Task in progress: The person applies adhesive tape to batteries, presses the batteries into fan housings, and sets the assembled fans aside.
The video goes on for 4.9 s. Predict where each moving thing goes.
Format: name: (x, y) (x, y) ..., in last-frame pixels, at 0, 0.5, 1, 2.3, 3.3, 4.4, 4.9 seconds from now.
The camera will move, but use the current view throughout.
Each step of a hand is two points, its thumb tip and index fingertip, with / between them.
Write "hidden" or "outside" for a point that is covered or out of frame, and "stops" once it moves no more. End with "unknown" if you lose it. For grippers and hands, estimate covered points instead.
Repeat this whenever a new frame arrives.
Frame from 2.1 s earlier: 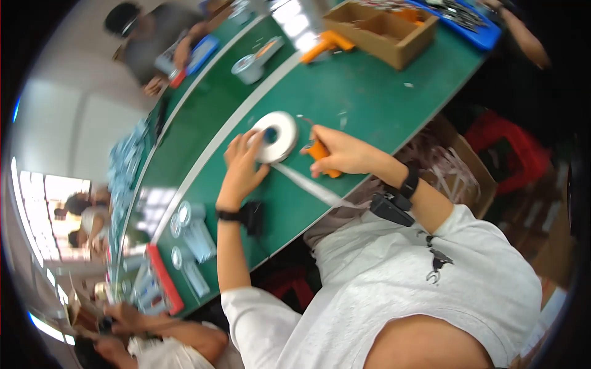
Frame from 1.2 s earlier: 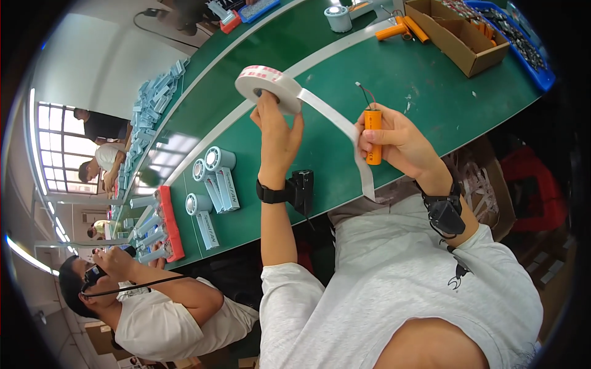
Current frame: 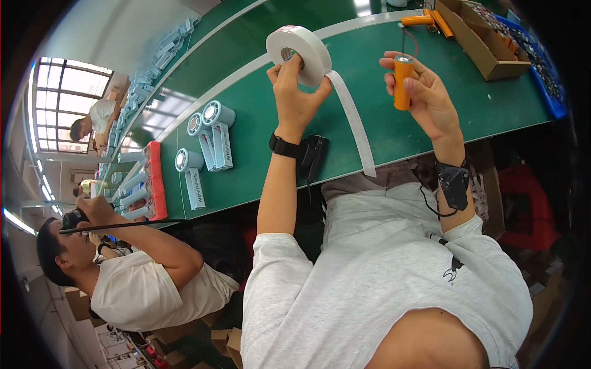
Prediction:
white adhesive tape roll: (298, 55) (313, 58) (320, 60) (319, 60) (304, 65) (377, 78) (377, 78)
orange battery with wires: (403, 83) (400, 79) (392, 81) (384, 87) (445, 20) (456, 49) hidden
light blue fan housing: (221, 134) (221, 134) (221, 134) (221, 134) (221, 134) hidden (307, 137)
left hand: (326, 80)/(304, 56) (339, 87)/(318, 61) (344, 91)/(327, 63) (342, 92)/(325, 62) (333, 90)/(318, 68) (243, 105)/(237, 74) (282, 127)/(265, 113)
right hand: (408, 80)/(388, 54) (401, 82)/(389, 58) (392, 84)/(390, 63) (385, 85)/(389, 70) (338, 57)/(343, 47) (419, 43)/(418, 28) (355, 117)/(354, 91)

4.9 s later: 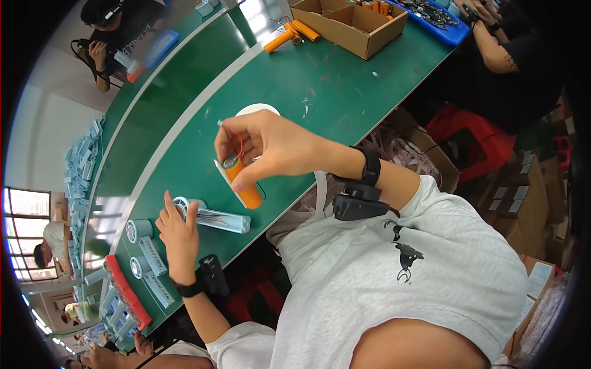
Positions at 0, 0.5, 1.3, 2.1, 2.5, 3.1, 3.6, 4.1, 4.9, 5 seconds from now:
white adhesive tape roll: (258, 110) (258, 110) (258, 110) (258, 110) (258, 110) (178, 133) (217, 154) (225, 142) (255, 112) (255, 112)
orange battery with wires: (243, 183) (122, 324) (199, 244) (142, 95) (219, 48) stops
orange battery with wires: (306, 30) (306, 30) (306, 30) (303, 38) (302, 42) (300, 155) (282, 127) (254, 90) (305, 87) (307, 102)
light blue fan housing: (212, 218) (190, 224) (202, 235) (136, 105) (208, 59) stops
left hand: (197, 209)/(179, 202) (210, 224)/(206, 215) (184, 210)/(187, 208) (136, 132)/(123, 119) (249, 153)/(236, 117) (219, 145)/(193, 130) (250, 170)/(227, 153) (261, 152)/(233, 142) (146, 222)/(132, 202) (145, 228)/(137, 210)
right hand: (236, 185)/(225, 161) (212, 224)/(201, 209) (227, 204)/(217, 205) (284, 37)/(286, 33) (304, 44)/(303, 48) (282, 168)/(281, 158) (264, 133)/(264, 127) (245, 93)/(245, 95) (308, 77)/(302, 59) (310, 94)/(296, 70)

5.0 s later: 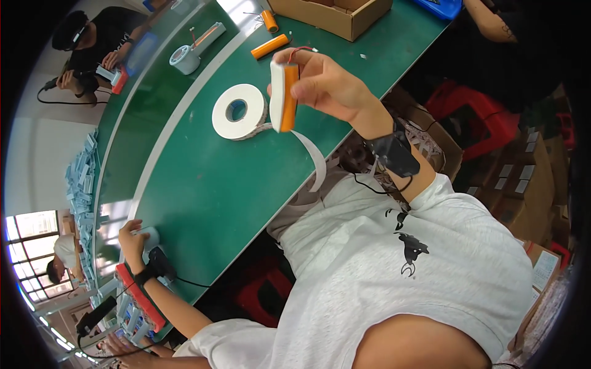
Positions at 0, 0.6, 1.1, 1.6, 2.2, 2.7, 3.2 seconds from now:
orange battery with wires: (288, 97) (237, 153) (237, 178) (237, 178) (254, 178) (168, 45) (206, 44)
orange battery with wires: (270, 46) (270, 46) (270, 46) (270, 46) (270, 46) (273, 47) (321, 56)
light blue fan housing: (150, 242) (217, 191) (227, 180) (229, 186) (235, 188) (159, 56) (245, 7)
left hand: (149, 229)/(139, 213) (212, 186)/(199, 175) (235, 196)/(230, 178) (211, 176)/(211, 173) (216, 184)/(209, 168) (151, 89)/(144, 74) (228, 127)/(226, 90)
right hand: (291, 88)/(276, 62) (245, 148)/(235, 127) (256, 186)/(250, 173) (255, 181)/(249, 173) (248, 186)/(239, 181) (268, 48)/(273, 47) (302, 68)/(307, 67)

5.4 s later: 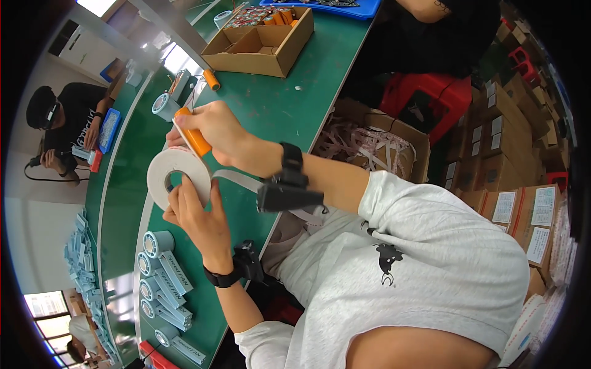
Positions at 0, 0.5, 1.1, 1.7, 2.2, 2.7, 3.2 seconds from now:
white adhesive tape roll: (178, 179) (210, 167) stops
orange battery with wires: (193, 132) (222, 98) (192, 218) (192, 227) (211, 223) (182, 224) (217, 218)
light blue fan housing: (166, 259) (166, 259) (185, 238) (178, 245) (191, 241) (180, 241) (200, 229)
left hand: (217, 190)/(189, 176) (166, 219)/(147, 202) (193, 246)/(174, 235) (191, 232)/(187, 231) (186, 232)/(182, 230) (192, 234)/(189, 235) (180, 235)/(180, 242)
right hand: (180, 117)/(177, 124) (212, 91)/(195, 95) (198, 220)/(186, 213) (206, 224)/(199, 220) (209, 222)/(198, 223) (202, 215)/(200, 213) (198, 230)/(197, 228)

